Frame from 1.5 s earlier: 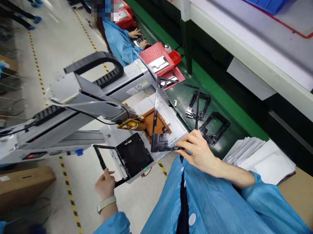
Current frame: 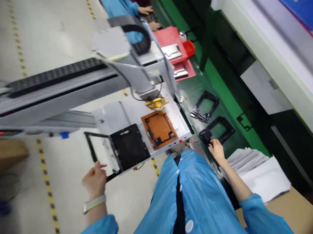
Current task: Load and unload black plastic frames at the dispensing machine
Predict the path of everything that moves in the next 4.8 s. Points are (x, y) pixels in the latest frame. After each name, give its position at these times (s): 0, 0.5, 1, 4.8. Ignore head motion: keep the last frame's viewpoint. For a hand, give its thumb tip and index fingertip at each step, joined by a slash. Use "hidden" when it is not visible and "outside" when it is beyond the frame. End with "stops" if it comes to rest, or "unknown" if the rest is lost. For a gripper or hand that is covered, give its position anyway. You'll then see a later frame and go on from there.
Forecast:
black plastic frame: (205, 106) (139, 145) (133, 144) (129, 146)
black hinged fixture lid: hidden (106, 152) (116, 150) (129, 146)
right hand: (211, 144)/(210, 143) (150, 161)/(149, 160) (140, 161)/(138, 159) (208, 151)/(210, 153)

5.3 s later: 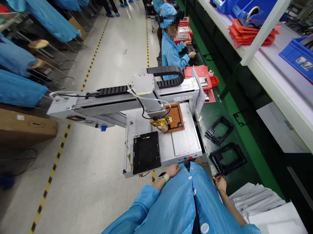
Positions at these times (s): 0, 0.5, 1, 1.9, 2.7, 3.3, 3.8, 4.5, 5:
black plastic frame: (171, 118) (171, 118) (171, 118) (171, 118) (171, 118) (177, 145) (189, 135) (171, 137) (171, 136)
orange hinged fixture lid: (171, 118) (171, 118) (171, 118) (171, 118) (169, 140) (165, 142) (165, 141) (166, 143) (167, 143)
left hand: (180, 168)/(179, 170) (187, 155)/(187, 157) (142, 120)/(137, 119) (146, 124)/(141, 115) (186, 138)/(182, 143) (178, 135)/(176, 143) stops
right hand: (216, 177)/(217, 181) (215, 178)/(216, 182) (212, 185)/(213, 185) (213, 187)/(214, 188) (185, 160)/(184, 156) (180, 159)/(181, 159) (199, 164)/(193, 159) (193, 173)/(187, 168) (195, 172)/(190, 167)

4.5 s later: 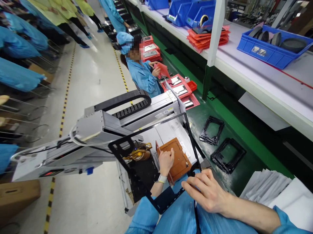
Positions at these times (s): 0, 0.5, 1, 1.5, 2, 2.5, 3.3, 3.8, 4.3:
black plastic frame: (157, 159) (156, 159) (159, 166) (165, 161) (172, 148) (192, 135) (228, 155) stops
black plastic frame: (212, 130) (212, 130) (212, 130) (212, 130) (212, 130) (212, 130) (212, 130) (211, 127) (174, 155)
right hand: (190, 189)/(182, 186) (190, 188)/(184, 184) (195, 192)/(184, 187) (197, 185)/(183, 185) (198, 177)/(186, 177) (201, 163)/(196, 159) (228, 139)/(227, 137) (206, 139)/(205, 138) (182, 172)/(183, 172)

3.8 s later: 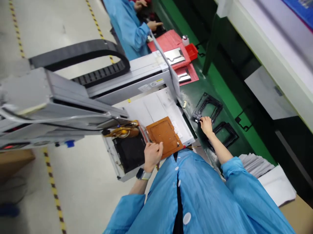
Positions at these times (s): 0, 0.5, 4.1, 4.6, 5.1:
black plastic frame: (207, 109) (164, 135) (164, 139) stops
orange hinged fixture lid: (147, 140) (147, 137) (163, 140) stops
left hand: (162, 144)/(158, 154) (167, 149)/(165, 159) (164, 181)/(162, 184) (159, 186)/(156, 191) (147, 187)/(148, 191)
right hand: (200, 122)/(199, 121) (173, 151)/(173, 151) (190, 208)/(189, 211) (196, 184)/(194, 184) (186, 171)/(184, 174)

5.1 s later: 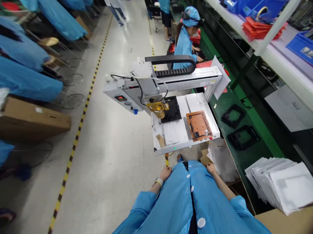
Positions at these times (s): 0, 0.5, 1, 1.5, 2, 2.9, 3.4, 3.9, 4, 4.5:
black plastic frame: (170, 109) (170, 109) (170, 109) (170, 109) (170, 109) (170, 109) (173, 132) (168, 127) (163, 126) (151, 126)
black hinged fixture lid: (170, 109) (170, 109) (170, 109) (170, 109) (170, 109) (172, 133) (153, 136) (156, 132) stops
left hand: (171, 168)/(172, 172) (163, 170)/(164, 174) (164, 170)/(166, 173) (168, 164)/(167, 168) (182, 138)/(183, 136) (173, 121)/(170, 129) (155, 124)/(151, 132) unknown
right hand: (206, 165)/(204, 167) (200, 158)/(198, 159) (201, 161)/(199, 162) (200, 159)/(199, 161) (202, 158)/(201, 159) (177, 146)/(174, 143) (177, 145)/(177, 144) (175, 147)/(169, 145) (174, 148)/(166, 146) (169, 154)/(164, 151)

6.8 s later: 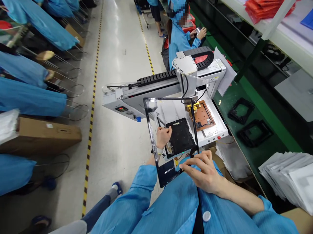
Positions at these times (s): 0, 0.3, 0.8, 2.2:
black plastic frame: (172, 138) (173, 140) (181, 134) (179, 136)
right hand: (189, 166)/(179, 166) (189, 167)/(181, 166) (187, 153)/(184, 152) (183, 153)/(179, 148)

